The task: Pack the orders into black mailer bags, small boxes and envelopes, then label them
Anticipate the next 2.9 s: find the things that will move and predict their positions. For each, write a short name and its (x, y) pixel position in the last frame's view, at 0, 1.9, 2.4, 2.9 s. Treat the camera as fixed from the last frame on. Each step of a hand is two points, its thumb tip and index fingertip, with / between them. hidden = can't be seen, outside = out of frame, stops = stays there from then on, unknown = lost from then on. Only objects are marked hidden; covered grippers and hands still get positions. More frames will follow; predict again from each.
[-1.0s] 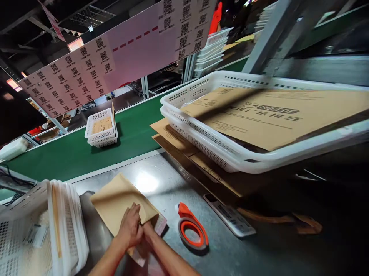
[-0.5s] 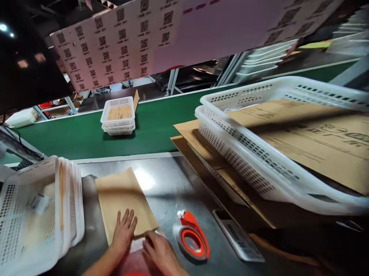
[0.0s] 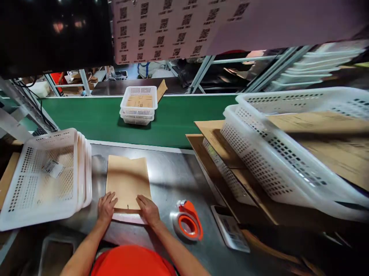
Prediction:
brown padded envelope: (128, 184) (114, 193) (117, 193) (119, 193)
right hand: (143, 206)/(134, 201) (95, 236)/(96, 237) unknown

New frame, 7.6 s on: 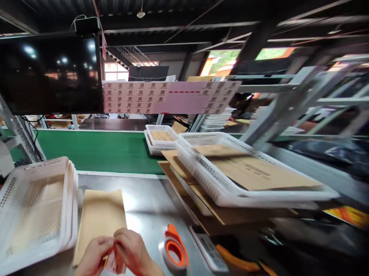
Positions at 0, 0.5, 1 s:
white shipping label: (112, 262) (107, 268) (102, 247)
left hand: (115, 241)/(115, 249) (108, 259)/(104, 263) outside
right hand: (117, 242)/(113, 246) (118, 265)/(113, 272) (107, 226)/(110, 224)

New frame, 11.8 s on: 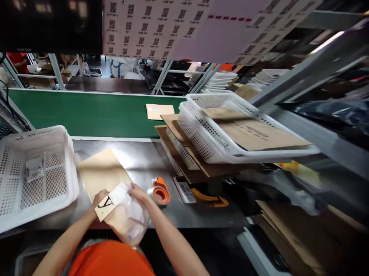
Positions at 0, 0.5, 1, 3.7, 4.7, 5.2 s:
brown padded envelope: (104, 174) (103, 174) (105, 175) (107, 182) (103, 190) (104, 188)
garment in translucent plastic bag: (126, 213) (124, 209) (122, 203) hidden hidden hidden
left hand: (110, 197)/(110, 201) (109, 188)/(108, 194) (111, 194)/(112, 189) (89, 218)/(88, 214) (83, 221)/(81, 210) (80, 226)/(92, 214)

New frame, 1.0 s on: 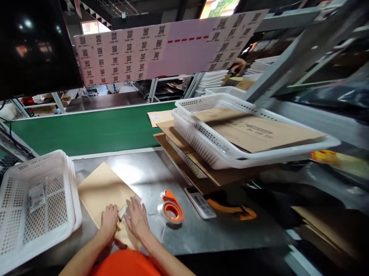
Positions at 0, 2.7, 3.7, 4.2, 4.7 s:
brown padded envelope: (108, 195) (110, 204) (107, 214) stops
left hand: (116, 218)/(117, 211) (93, 251)/(92, 244) (87, 255)/(85, 240) (85, 261)/(98, 245) (91, 256)/(95, 255)
right hand: (125, 219)/(123, 203) (103, 239)/(101, 236) unknown

